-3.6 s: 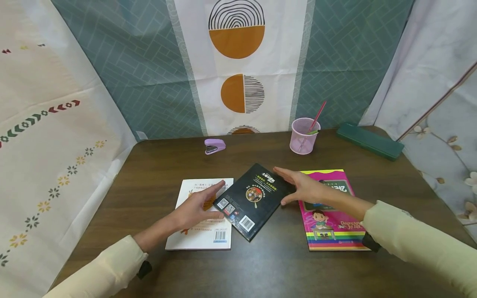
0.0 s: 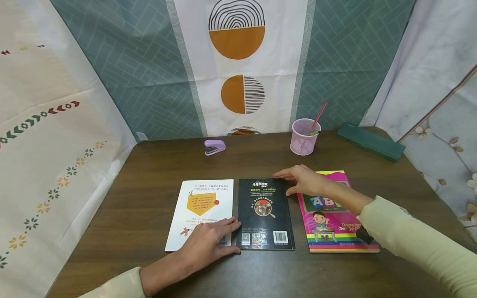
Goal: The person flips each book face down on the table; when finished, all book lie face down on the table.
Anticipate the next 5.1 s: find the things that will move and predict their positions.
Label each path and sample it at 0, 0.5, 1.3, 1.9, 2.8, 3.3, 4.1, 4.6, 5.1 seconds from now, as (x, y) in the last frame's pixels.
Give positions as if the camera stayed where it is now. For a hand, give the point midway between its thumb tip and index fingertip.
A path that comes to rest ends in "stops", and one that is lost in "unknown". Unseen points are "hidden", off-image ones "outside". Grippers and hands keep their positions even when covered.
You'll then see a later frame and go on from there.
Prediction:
left hand: (239, 238) (239, 239) (242, 209) (275, 201) (313, 225) (315, 230) (316, 233) (318, 231) (325, 219)
right hand: (277, 186) (278, 186) (291, 172) (320, 166) (338, 171) (337, 172) (337, 173) (338, 173) (342, 174)

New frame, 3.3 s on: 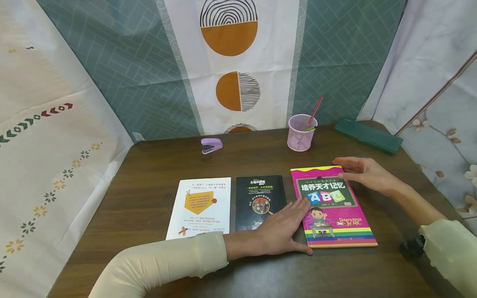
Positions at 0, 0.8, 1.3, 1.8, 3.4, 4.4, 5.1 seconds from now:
pink book with rainbow stripes: (332, 204) (332, 204) (333, 204) (335, 199) (338, 182) (337, 167) (328, 164)
left hand: (312, 227) (313, 229) (315, 227) (321, 215) (311, 193) (301, 181) (293, 175)

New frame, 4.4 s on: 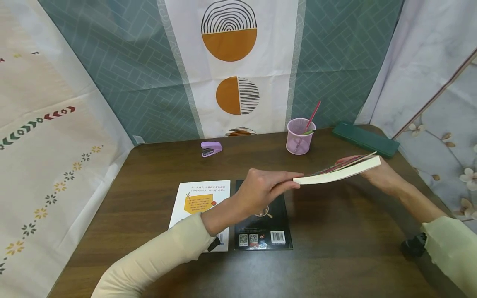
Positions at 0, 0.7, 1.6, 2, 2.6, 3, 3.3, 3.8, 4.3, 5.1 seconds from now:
pink book with rainbow stripes: (335, 169) (325, 167) (312, 167) (312, 172) (314, 179) (314, 184) (313, 185) (314, 188) (312, 192) (310, 196)
left hand: (299, 183) (291, 177) (268, 186) (269, 201) (280, 219) (289, 225) (293, 229) (297, 231) (300, 234) (304, 239)

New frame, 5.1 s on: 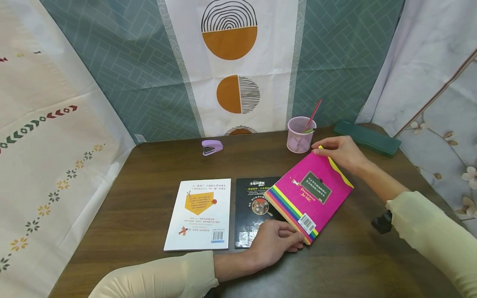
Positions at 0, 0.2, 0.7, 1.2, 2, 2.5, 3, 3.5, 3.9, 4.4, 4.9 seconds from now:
left hand: (303, 237) (304, 241) (305, 241) (304, 224) (296, 209) (286, 193) (282, 190) (283, 195) (283, 199) stops
right hand: (312, 148) (310, 149) (307, 152) (304, 150) (315, 150) (320, 160) (326, 171) (329, 185) (331, 187) (330, 191) (336, 188)

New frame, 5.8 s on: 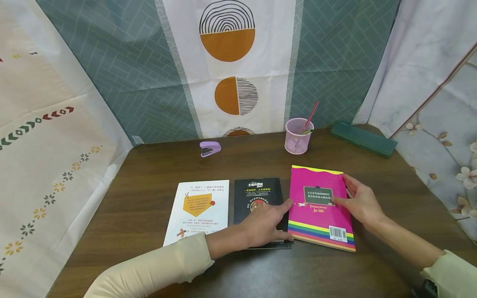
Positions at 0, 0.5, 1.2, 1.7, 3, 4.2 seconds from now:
left hand: (293, 221) (297, 224) (301, 227) (301, 227) (264, 203) (203, 203)
right hand: (337, 185) (334, 184) (332, 182) (332, 181) (309, 186) (309, 196)

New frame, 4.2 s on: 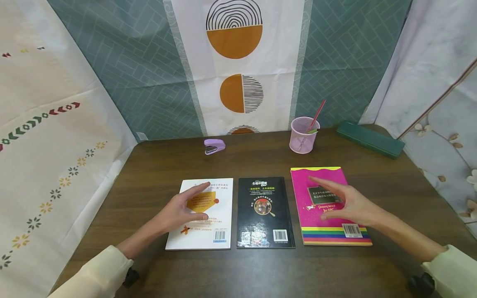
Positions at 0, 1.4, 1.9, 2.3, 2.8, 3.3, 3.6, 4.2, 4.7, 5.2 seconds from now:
right hand: (314, 196) (313, 204) (311, 204) stops

